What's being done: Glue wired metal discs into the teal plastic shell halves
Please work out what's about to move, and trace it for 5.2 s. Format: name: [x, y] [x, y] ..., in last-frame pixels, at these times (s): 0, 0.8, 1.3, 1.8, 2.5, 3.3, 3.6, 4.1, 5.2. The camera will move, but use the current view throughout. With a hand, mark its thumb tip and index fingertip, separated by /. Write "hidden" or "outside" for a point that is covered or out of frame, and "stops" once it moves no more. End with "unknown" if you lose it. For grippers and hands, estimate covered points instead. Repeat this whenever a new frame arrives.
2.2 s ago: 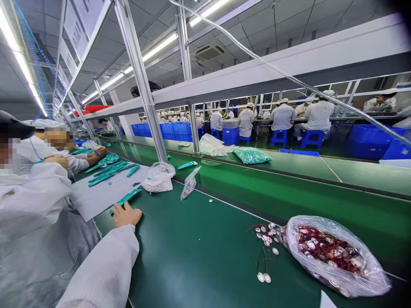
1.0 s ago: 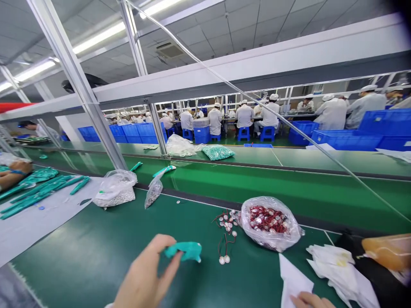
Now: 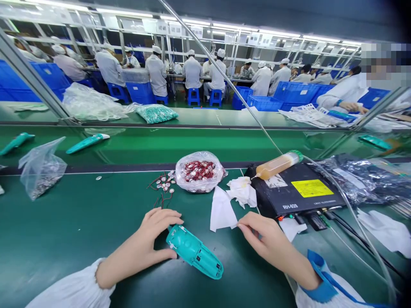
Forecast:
teal plastic shell half: [195, 252] [209, 249] [208, 253] [209, 250] [212, 245] stops
glue syringe with green cap: [278, 165] [278, 165] [276, 166] [292, 156] [251, 198] [231, 199] stops
left hand: [178, 252]/[183, 226] [195, 259]/[198, 230] [193, 268]/[198, 230] [194, 265]/[199, 233] [200, 265]/[199, 237] [199, 264]/[202, 234] stops
right hand: [242, 225]/[238, 233] [295, 159]/[296, 174] [279, 152]/[281, 164] [313, 141]/[304, 148] [254, 198]/[255, 185] [236, 201]/[236, 188] [236, 201]/[236, 189] [239, 201]/[241, 188] [238, 206]/[240, 189]

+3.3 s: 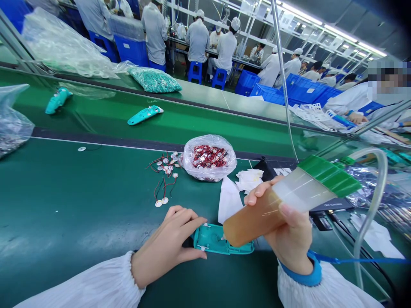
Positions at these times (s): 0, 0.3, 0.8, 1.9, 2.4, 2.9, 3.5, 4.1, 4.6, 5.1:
glue syringe with green cap: [288, 201] [288, 201] [294, 201] [306, 205] [309, 206] [313, 212] [313, 223] [306, 221] [301, 222] [297, 222]
right hand: [283, 202]/[274, 184] [283, 203]/[274, 186] [288, 203]/[281, 184] [294, 211]/[285, 187] [295, 217]/[287, 188] [295, 230]/[287, 194] [301, 247]/[291, 202] [293, 245]/[284, 201] [291, 246]/[282, 203] [285, 243]/[279, 203]

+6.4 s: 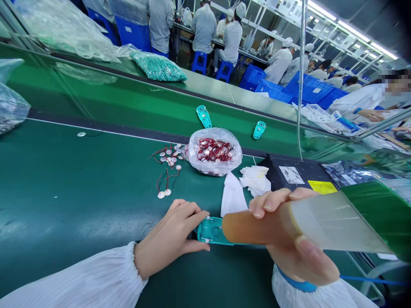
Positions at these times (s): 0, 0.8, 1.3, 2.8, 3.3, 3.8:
glue syringe with green cap: [318, 221] [319, 220] [313, 220] hidden [308, 209] [306, 206]

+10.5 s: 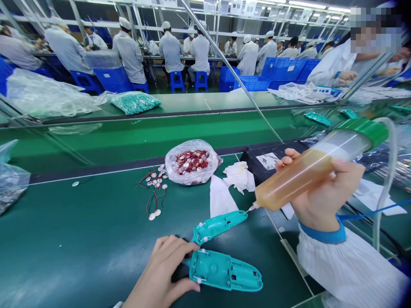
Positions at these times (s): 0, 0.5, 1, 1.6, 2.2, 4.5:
teal plastic shell half: [219, 226] [224, 216] stops
glue syringe with green cap: [318, 165] [290, 187] [270, 191] [267, 193] [266, 195] [253, 198]
teal plastic shell half: [224, 271] [233, 247] stops
left hand: [202, 285]/[201, 251] [215, 263]/[213, 239] [215, 258]/[213, 236] [216, 259]/[214, 236] [216, 258]/[215, 235] [216, 260]/[217, 235]
right hand: [333, 159]/[301, 154] [295, 189]/[280, 170] [270, 202]/[259, 183] [264, 202]/[255, 183] [259, 216]/[248, 190] [247, 215]/[241, 190]

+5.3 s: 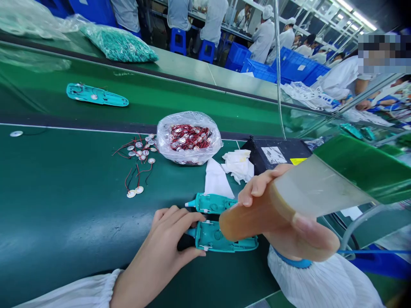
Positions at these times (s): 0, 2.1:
glue syringe with green cap: [302, 192] [283, 142]
teal plastic shell half: [223, 238] [218, 229]
left hand: [203, 247]/[207, 223] [195, 245]/[198, 224]
right hand: [293, 214]/[276, 172] [287, 132]/[289, 147]

